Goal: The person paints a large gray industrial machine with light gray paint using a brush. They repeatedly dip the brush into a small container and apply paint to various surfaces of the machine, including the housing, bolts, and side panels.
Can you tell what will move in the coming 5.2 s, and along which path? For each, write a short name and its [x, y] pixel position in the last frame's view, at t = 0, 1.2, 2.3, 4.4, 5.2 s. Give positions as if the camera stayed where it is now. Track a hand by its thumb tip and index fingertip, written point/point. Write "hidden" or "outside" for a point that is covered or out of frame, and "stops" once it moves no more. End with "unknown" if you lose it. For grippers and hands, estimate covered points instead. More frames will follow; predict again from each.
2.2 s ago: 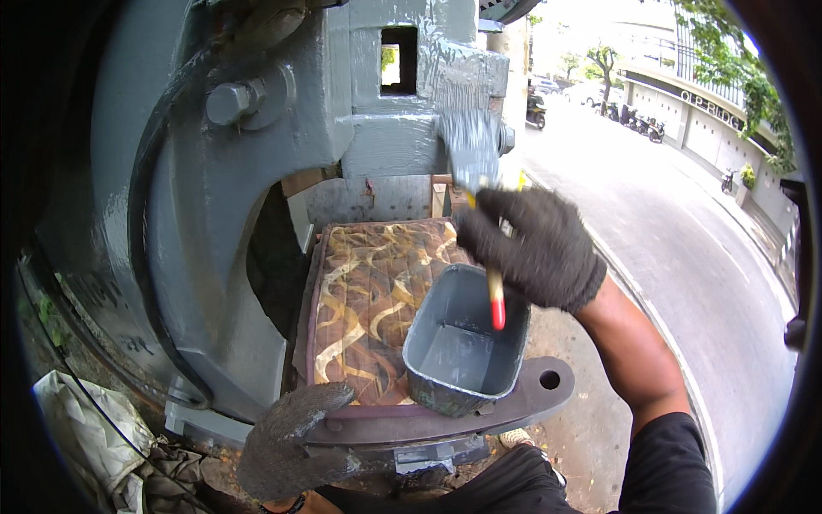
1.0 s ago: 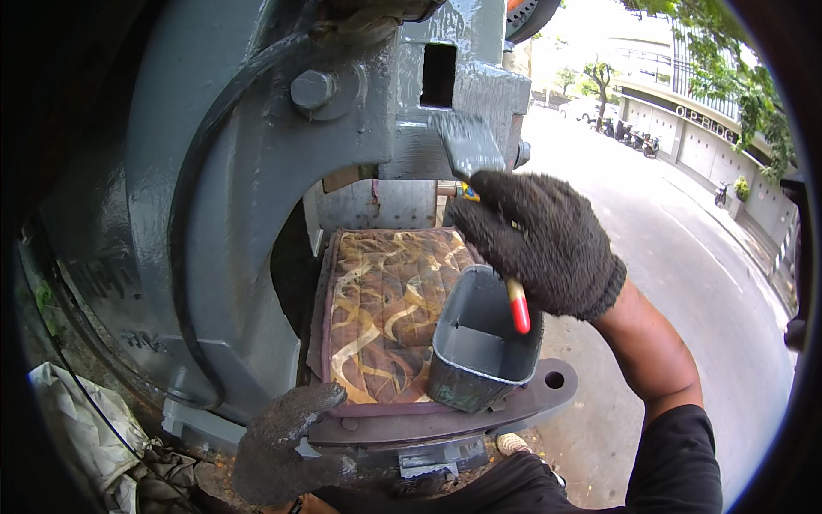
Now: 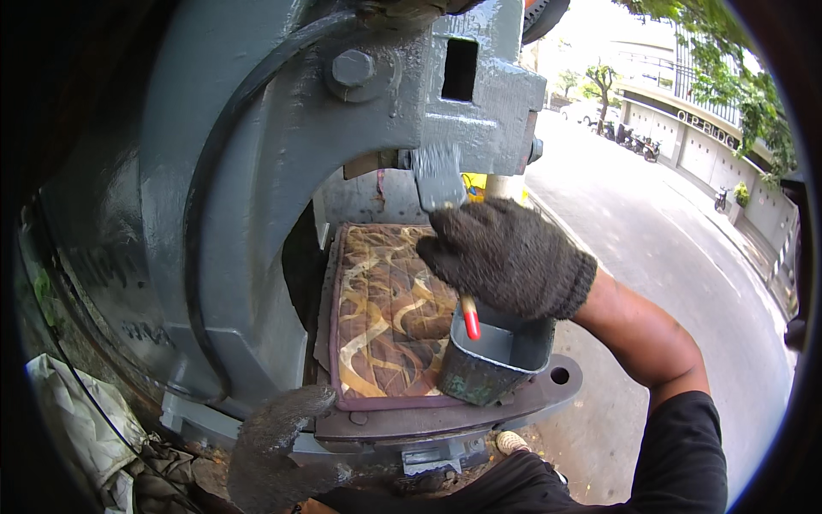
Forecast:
paintbrush with red-tipped wooden handle: [448, 221] [498, 294] [559, 255] [569, 255] [544, 144]
small gray plastic paint container: [496, 351] [496, 351] [496, 351] [477, 330] [485, 336]
left hand: [357, 464]/[305, 402] [384, 451]/[353, 382] [399, 439]/[374, 376] [489, 377]/[436, 329] [497, 401]/[435, 334]
right hand: [460, 271]/[429, 249] [496, 302]/[493, 304] [571, 264]/[559, 247] [589, 242]/[575, 242] [556, 210]/[548, 179]

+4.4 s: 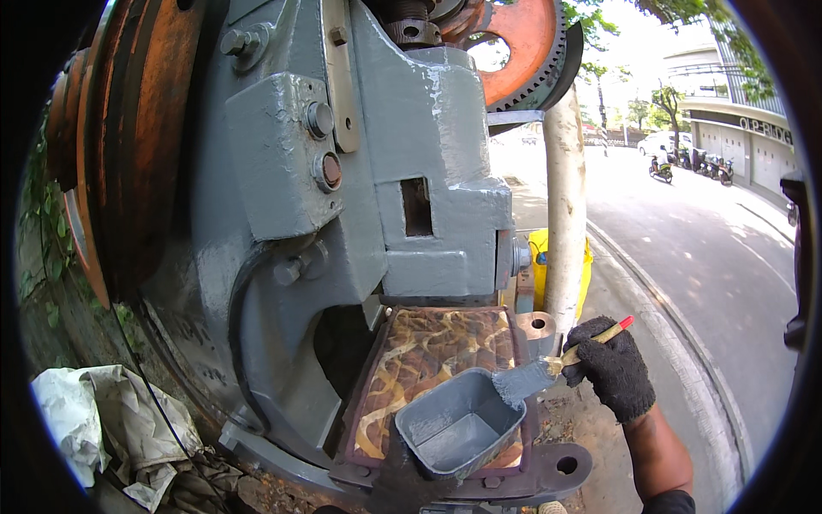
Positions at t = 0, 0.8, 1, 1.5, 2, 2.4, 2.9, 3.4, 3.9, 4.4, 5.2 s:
paintbrush with red-tipped wooden handle: [561, 361] [492, 275] [484, 333] [478, 310] [468, 302] [432, 312] [423, 338] [417, 366] [633, 385] [635, 329] [602, 285]
small gray plastic paint container: [459, 423] [457, 431] [453, 431] [454, 432] [456, 431] [455, 438] [452, 446] [448, 455] [459, 428] [447, 445] [480, 430]
left hand: [464, 463]/[429, 415] [467, 483]/[422, 421] [467, 482]/[422, 418] [467, 484]/[425, 418] [467, 482]/[425, 419] [468, 484]/[424, 418] [468, 487]/[416, 417] [467, 489]/[416, 422] [466, 487]/[422, 424] [462, 499]/[405, 460] [504, 458]/[418, 453]
right hand: [584, 348]/[573, 346] [505, 339]/[488, 315] [484, 382]/[464, 361] [477, 360]/[453, 333] [473, 356]/[448, 328] [439, 370]/[412, 344] [430, 385]/[404, 364] [428, 411]/[402, 389] [653, 393]/[653, 373] [653, 320]/[647, 314] [631, 268]/[609, 264]

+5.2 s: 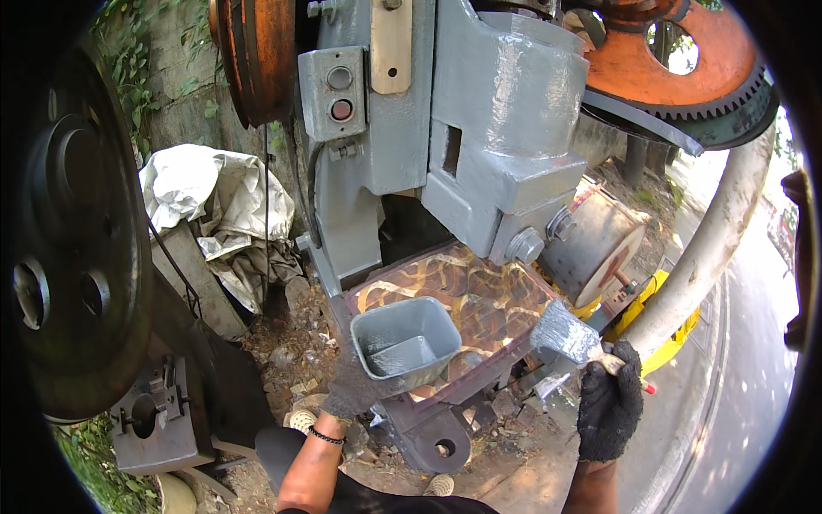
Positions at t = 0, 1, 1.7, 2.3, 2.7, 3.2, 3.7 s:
paintbrush with red-tipped wooden handle: [595, 353] [615, 372] [564, 331] [546, 321] [567, 319] [520, 319] [531, 313]
small gray plastic paint container: [405, 344] [394, 349] [436, 362] [442, 350] [431, 348] [429, 346] [441, 342]
left hand: [408, 384]/[372, 324] [404, 384]/[363, 334] [428, 399]/[409, 335] [435, 393]/[410, 323] [418, 391]/[395, 323] [417, 390]/[389, 316] [433, 381]/[417, 312]
right hand: [632, 373]/[621, 345] [622, 386]/[631, 366] [580, 323]/[567, 321] [555, 313]/[549, 313] [573, 334]/[575, 316] [539, 318]/[533, 312] [543, 310]/[535, 302]

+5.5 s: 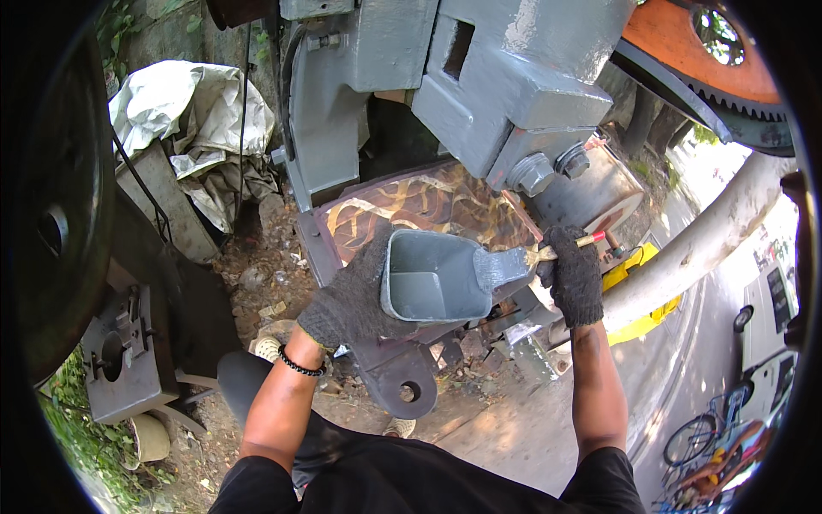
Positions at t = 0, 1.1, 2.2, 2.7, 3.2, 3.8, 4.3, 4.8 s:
paintbrush with red-tipped wooden handle: [538, 256] [526, 252] [532, 257] [530, 256] [494, 277] [467, 274] [537, 277] [560, 267]
small gray plastic paint container: [435, 278] [439, 276] [426, 273] [435, 272] [426, 279] [426, 294] [429, 287] [435, 292]
left hand: [415, 330]/[403, 235] [416, 328]/[401, 234] [406, 326]/[390, 231] [411, 326]/[394, 231] [409, 332]/[394, 235] [410, 345]/[389, 253] [413, 333]/[387, 235] [415, 339]/[399, 241]
right hand: [553, 238]/[547, 247] [531, 229]/[536, 234] [541, 262]/[544, 252] [541, 268]/[539, 253] [506, 286]/[501, 265] [479, 280]/[476, 259] [553, 268]/[550, 269] [578, 259]/[573, 255]

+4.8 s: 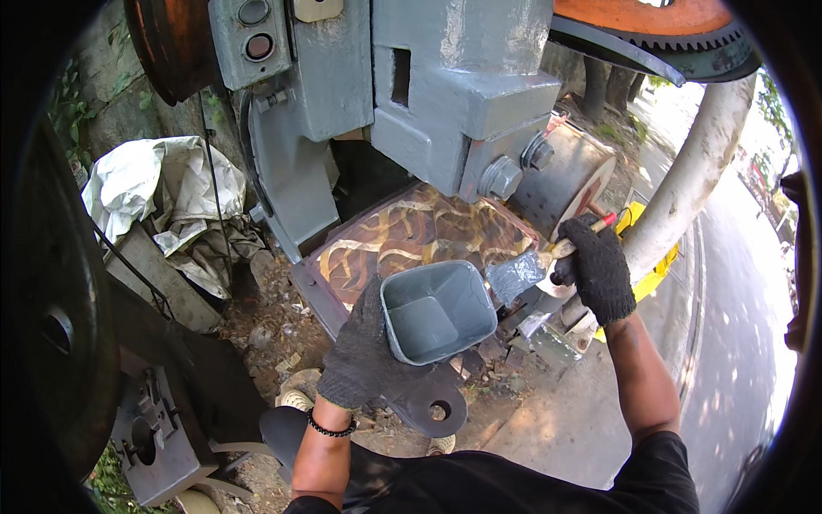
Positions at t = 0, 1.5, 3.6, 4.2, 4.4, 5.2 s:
paintbrush with red-tipped wooden handle: [551, 256] [633, 185] [514, 306] [511, 287] [528, 277] [531, 293]
small gray plastic paint container: [438, 312] [448, 310] [455, 280] [521, 310] [541, 333] [706, 329]
left hand: [431, 361]/[392, 273] [319, 317]/[323, 294] [405, 365]/[380, 283] [455, 370]/[412, 295] [454, 368]/[420, 300] [493, 375]/[436, 299]
right hand: [566, 243]/[561, 241] [655, 231]/[650, 201] [526, 316]/[525, 296] [522, 271]/[519, 264] [538, 267]/[535, 260] [547, 291]/[536, 278]

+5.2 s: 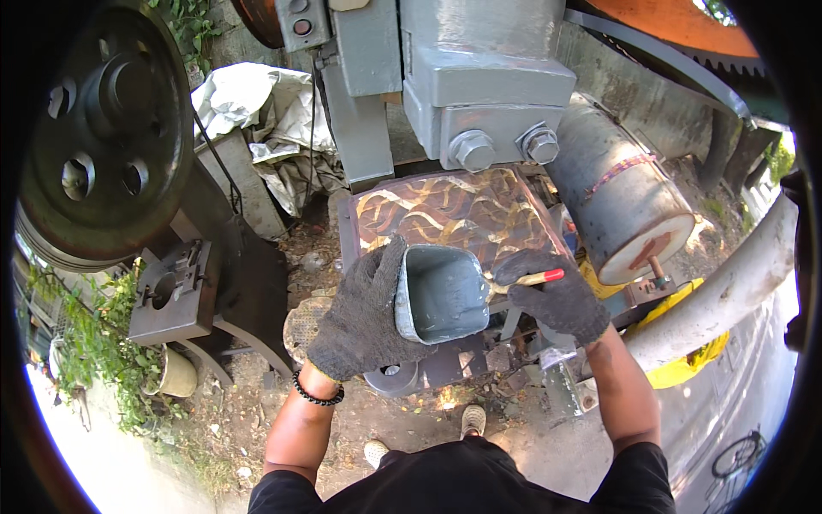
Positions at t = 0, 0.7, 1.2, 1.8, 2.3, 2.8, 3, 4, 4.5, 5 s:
paintbrush with red-tipped wooden handle: [500, 287] [515, 243] [497, 265] [558, 3] [558, 35] [531, 7] [513, 98] [467, 23] [530, 25] [578, 52]
small gray plastic paint container: [442, 294] [429, 275] [377, 256] [382, 231] stops
left hand: [425, 342]/[396, 243] [426, 325]/[377, 246] [391, 298]/[370, 235] [391, 265]/[358, 221] [364, 277]/[351, 228] [299, 296]/[295, 277] [293, 298]/[288, 281] [278, 305]/[273, 296] [264, 310]/[259, 301] [264, 330]/[260, 325]
right hand: [518, 293]/[512, 275] [530, 221]/[529, 232] [521, 275]/[523, 258] [568, 65]/[571, 23] [571, 27]/[582, 26] [530, 53]/[544, 19] [513, 149]/[517, 116] [480, 25]/[493, 6] [567, 31]/[567, 21] [612, 69]/[610, 42]

